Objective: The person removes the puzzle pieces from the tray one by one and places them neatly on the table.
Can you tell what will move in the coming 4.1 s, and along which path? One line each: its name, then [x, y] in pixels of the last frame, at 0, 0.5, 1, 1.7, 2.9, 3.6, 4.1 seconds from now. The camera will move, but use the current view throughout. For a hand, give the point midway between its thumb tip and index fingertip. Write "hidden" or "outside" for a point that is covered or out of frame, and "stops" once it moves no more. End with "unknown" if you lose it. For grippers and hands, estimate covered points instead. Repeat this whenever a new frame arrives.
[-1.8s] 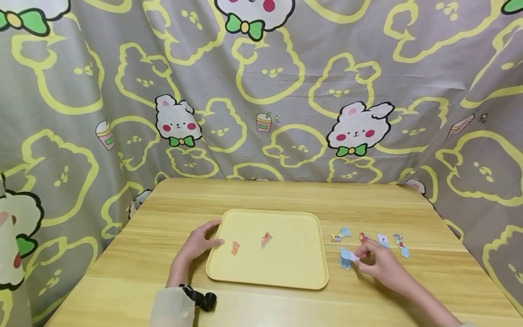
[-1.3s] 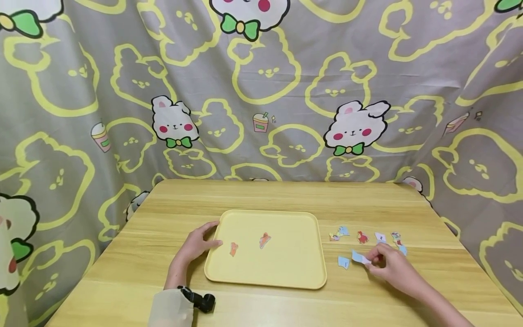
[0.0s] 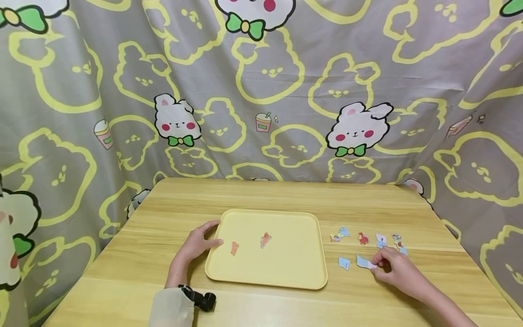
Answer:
right hand: [375, 270] [374, 270] [356, 262] [309, 246] [266, 244] [263, 243] [261, 240]

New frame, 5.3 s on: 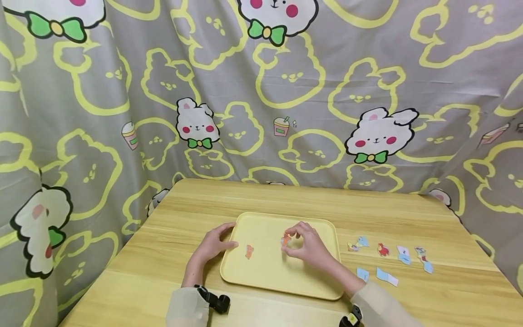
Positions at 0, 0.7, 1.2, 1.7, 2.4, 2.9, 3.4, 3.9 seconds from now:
pointed orange and gray puzzle piece: [286, 241] [302, 245] [318, 249] [335, 254] [363, 261] [380, 265] [392, 269] [402, 276]
right hand: [284, 245] [301, 248] [317, 252] [335, 257] [362, 264] [379, 267] [390, 272] [401, 278]

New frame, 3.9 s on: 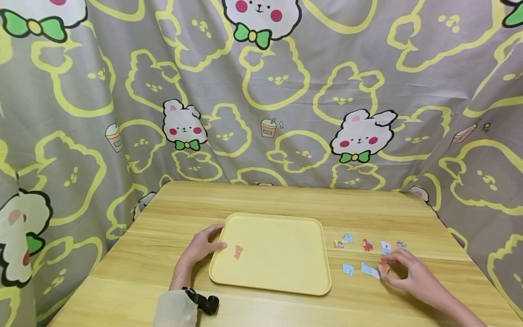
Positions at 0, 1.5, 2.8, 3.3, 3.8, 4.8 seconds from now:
right hand: [384, 271] [391, 277] [349, 261] [303, 257] [267, 257] [237, 254]

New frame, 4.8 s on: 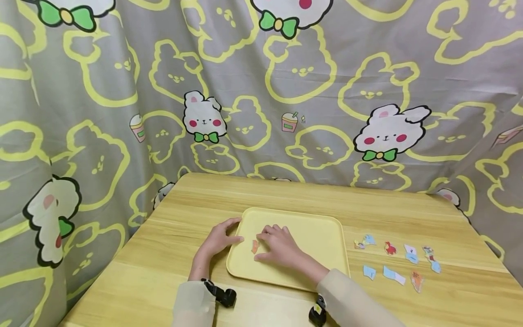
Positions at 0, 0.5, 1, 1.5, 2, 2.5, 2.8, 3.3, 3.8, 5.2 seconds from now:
small orange puzzle piece: [255, 246] [255, 247] [254, 246] [257, 240] [268, 238] [291, 241] [307, 242] [331, 247] [360, 254] [422, 272]
right hand: [255, 250] [254, 250] [252, 250] [256, 244] [267, 242] [290, 244] [307, 245] [332, 250] [361, 257] [425, 277]

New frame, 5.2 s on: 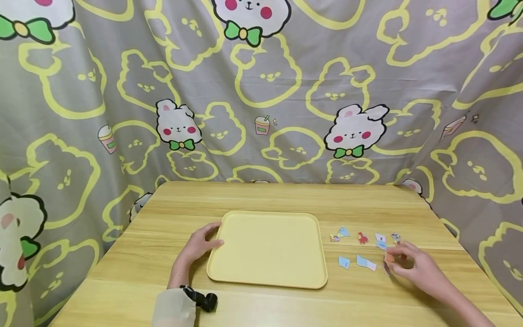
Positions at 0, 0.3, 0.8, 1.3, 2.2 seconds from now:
small orange puzzle piece: [390, 258] [400, 261] [406, 265] [407, 268] [407, 271]
right hand: [391, 262] [402, 265] [408, 268] [408, 271] [406, 273]

